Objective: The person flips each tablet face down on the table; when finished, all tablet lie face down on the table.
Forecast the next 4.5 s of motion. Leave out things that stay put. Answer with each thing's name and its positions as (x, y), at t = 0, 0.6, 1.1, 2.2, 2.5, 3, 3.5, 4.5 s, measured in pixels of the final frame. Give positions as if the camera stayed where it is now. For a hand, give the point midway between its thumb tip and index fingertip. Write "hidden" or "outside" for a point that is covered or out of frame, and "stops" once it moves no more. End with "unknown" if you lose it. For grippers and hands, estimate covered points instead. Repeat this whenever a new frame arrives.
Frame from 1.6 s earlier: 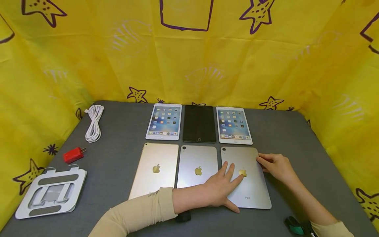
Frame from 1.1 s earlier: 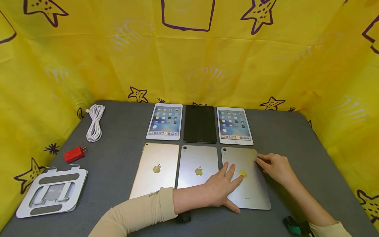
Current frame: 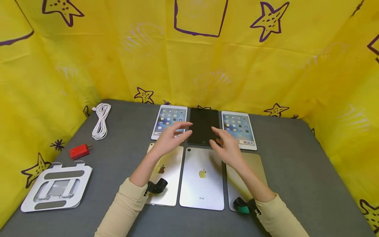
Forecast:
small gold iPad with white front: (171, 122) (170, 123) (170, 123) (169, 120) (168, 118) (172, 115) (175, 115) (179, 115)
left hand: (190, 130) (151, 124) (151, 127) (149, 123) (150, 119) (160, 115) (166, 114) (173, 119)
right hand: (209, 135) (182, 132) (178, 135) (175, 137) (173, 139) (173, 140) (174, 134) (173, 108)

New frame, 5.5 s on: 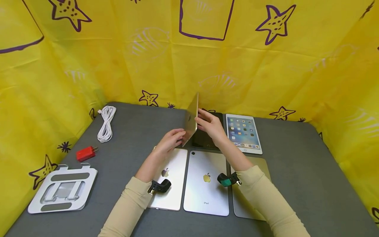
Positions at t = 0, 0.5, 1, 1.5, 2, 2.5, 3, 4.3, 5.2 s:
small gold iPad with white front: (191, 119) (192, 121) (185, 124) (179, 125) stops
left hand: (182, 132) (180, 132) (171, 131) (164, 130) (161, 130) (162, 131) (175, 129) (192, 135) (191, 131)
right hand: (194, 113) (199, 118) (196, 125) (191, 130) (187, 131) (185, 134) (194, 129) (222, 136) (217, 137)

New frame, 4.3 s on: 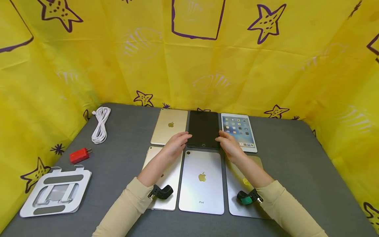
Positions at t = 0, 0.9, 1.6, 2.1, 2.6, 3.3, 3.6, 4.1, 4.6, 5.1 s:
small dark gray iPad with black front: (204, 129) (201, 126) (198, 123) (197, 121) (199, 119) (201, 119) (204, 119) (207, 120) (209, 123) (208, 126)
left hand: (187, 135) (186, 131) (187, 126) (191, 123) (195, 123) (199, 125) (201, 130) (201, 139) (199, 140) (195, 140)
right hand: (216, 135) (212, 136) (204, 138) (199, 138) (199, 131) (200, 115) (203, 116) (210, 116) (219, 119) (220, 125)

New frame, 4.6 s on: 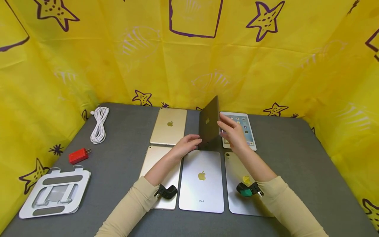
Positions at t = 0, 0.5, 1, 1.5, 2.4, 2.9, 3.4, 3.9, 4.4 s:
small dark gray iPad with black front: (208, 122) (207, 125) (204, 127) stops
left hand: (198, 139) (194, 139) (192, 140) (193, 140) (194, 141) (201, 140) (218, 139) (225, 142) (224, 142)
right hand: (218, 118) (219, 124) (218, 131) (218, 135) (213, 139) (218, 135) (238, 137) (253, 141) (253, 143)

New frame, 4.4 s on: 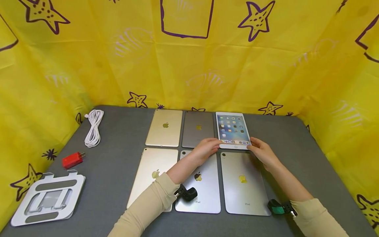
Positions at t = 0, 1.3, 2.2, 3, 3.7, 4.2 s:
small gold iPad with white front: (233, 130) (226, 123) (220, 121) (225, 120) (227, 120) (230, 122)
left hand: (220, 142) (217, 129) (220, 125) (225, 125) (224, 127) (224, 136)
right hand: (248, 142) (234, 142) (223, 140) (228, 118) (226, 118) (236, 116)

